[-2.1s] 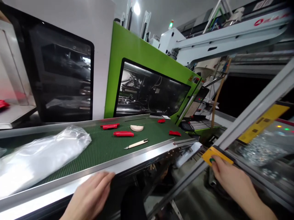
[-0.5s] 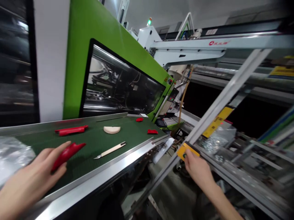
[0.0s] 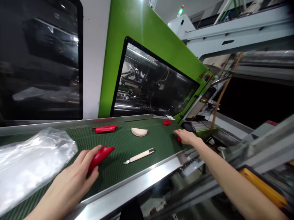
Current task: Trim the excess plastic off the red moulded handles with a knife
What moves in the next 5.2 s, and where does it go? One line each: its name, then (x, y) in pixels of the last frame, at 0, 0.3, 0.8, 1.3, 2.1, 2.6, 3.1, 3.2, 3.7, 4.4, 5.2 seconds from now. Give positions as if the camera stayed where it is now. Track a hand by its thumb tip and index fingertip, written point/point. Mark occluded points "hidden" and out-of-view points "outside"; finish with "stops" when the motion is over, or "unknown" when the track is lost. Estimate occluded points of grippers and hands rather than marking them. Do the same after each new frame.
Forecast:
red moulded handle: (99, 157) (100, 155) (90, 150) (89, 155) (90, 154) hidden hidden hidden hidden hidden hidden
red moulded handle: (179, 138) (178, 136) (177, 132) (176, 135) (169, 140) (162, 145) (162, 145) (162, 145) (162, 145) hidden hidden
red moulded handle: (167, 123) (166, 123) (165, 121) (166, 125) (151, 136) (155, 139) (155, 139) (155, 139) (155, 139) (155, 139) hidden
cream-handled trimming knife: (139, 156) (139, 156) (139, 156) (139, 156) (139, 156) (138, 161) outside outside outside outside hidden
left hand: (97, 165)/(100, 148) (99, 165)/(100, 149) (89, 160)/(90, 143) (89, 163)/(91, 146) (89, 162)/(91, 145) unknown
right hand: (176, 137)/(176, 132) (167, 128)/(167, 123) (165, 125)/(166, 124) (165, 127)/(167, 125) (155, 138)/(153, 137) (142, 160)/(137, 160) outside outside outside outside unknown

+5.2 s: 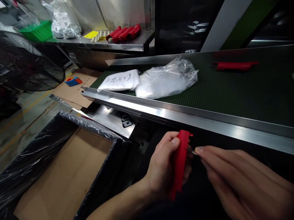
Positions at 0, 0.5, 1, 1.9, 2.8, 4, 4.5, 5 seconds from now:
red moulded handle: (179, 164) (175, 150) (178, 167) (185, 167) (186, 201) (172, 150) (177, 142) (185, 115)
cream-handled trimming knife: (198, 155) (188, 172) (199, 167) (223, 154) (215, 164) (198, 179) (185, 175) (290, 148)
left hand: (177, 137)/(186, 141) (172, 126)/(180, 130) (201, 161)/(185, 151) (202, 181)/(194, 171) (192, 165)/(214, 184) (168, 127)/(188, 127) (169, 116)/(188, 112) (202, 84)/(204, 81)
right hand: (209, 167)/(197, 154) (204, 189)/(188, 176) unknown

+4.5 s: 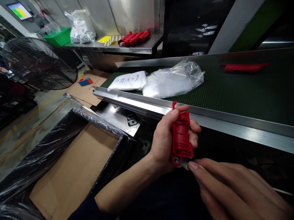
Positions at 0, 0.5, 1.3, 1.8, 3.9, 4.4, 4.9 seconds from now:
red moulded handle: (181, 136) (190, 112) (218, 96) stops
red moulded handle: (245, 68) (245, 68) (247, 57) (177, 160) (182, 158) (186, 160) (177, 186)
cream-handled trimming knife: (187, 166) outside (271, 61) (230, 157) (237, 158) (238, 158) (236, 163)
left hand: (175, 111)/(192, 108) (206, 83)/(208, 81) (231, 65)/(220, 67) (186, 134)/(189, 140) (208, 160)/(195, 148) (213, 169)/(200, 159) (200, 160)/(213, 176)
right hand: (206, 180)/(189, 165) (284, 123)/outside (249, 70)/(257, 64) (216, 156)/(212, 140) (229, 174)/(223, 155) (228, 165)/(219, 146) (224, 177)/(219, 160)

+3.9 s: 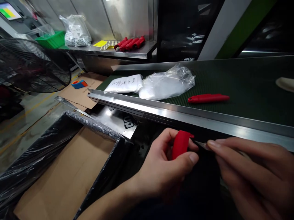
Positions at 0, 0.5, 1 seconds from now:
red moulded handle: (179, 153) (183, 154) (176, 176)
left hand: (201, 153)/(190, 144) (206, 159)/(194, 153) (195, 152)/(206, 167)
right hand: (220, 165)/(213, 147) (219, 158)/(210, 140) (217, 168)/(210, 152)

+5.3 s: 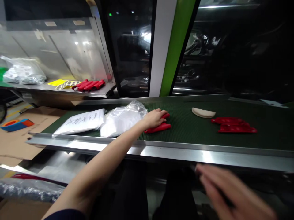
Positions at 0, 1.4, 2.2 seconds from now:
red moulded handle: (163, 116) (102, 174) (116, 183)
cream-handled trimming knife: (221, 193) (174, 141) (174, 141)
small clear plastic bag: hidden (117, 146) (126, 192)
left hand: (166, 119)/(167, 113) (112, 159)/(109, 155) (123, 188)/(120, 181)
right hand: (206, 169)/(198, 155) (115, 143)/(117, 144) (128, 182)/(131, 181)

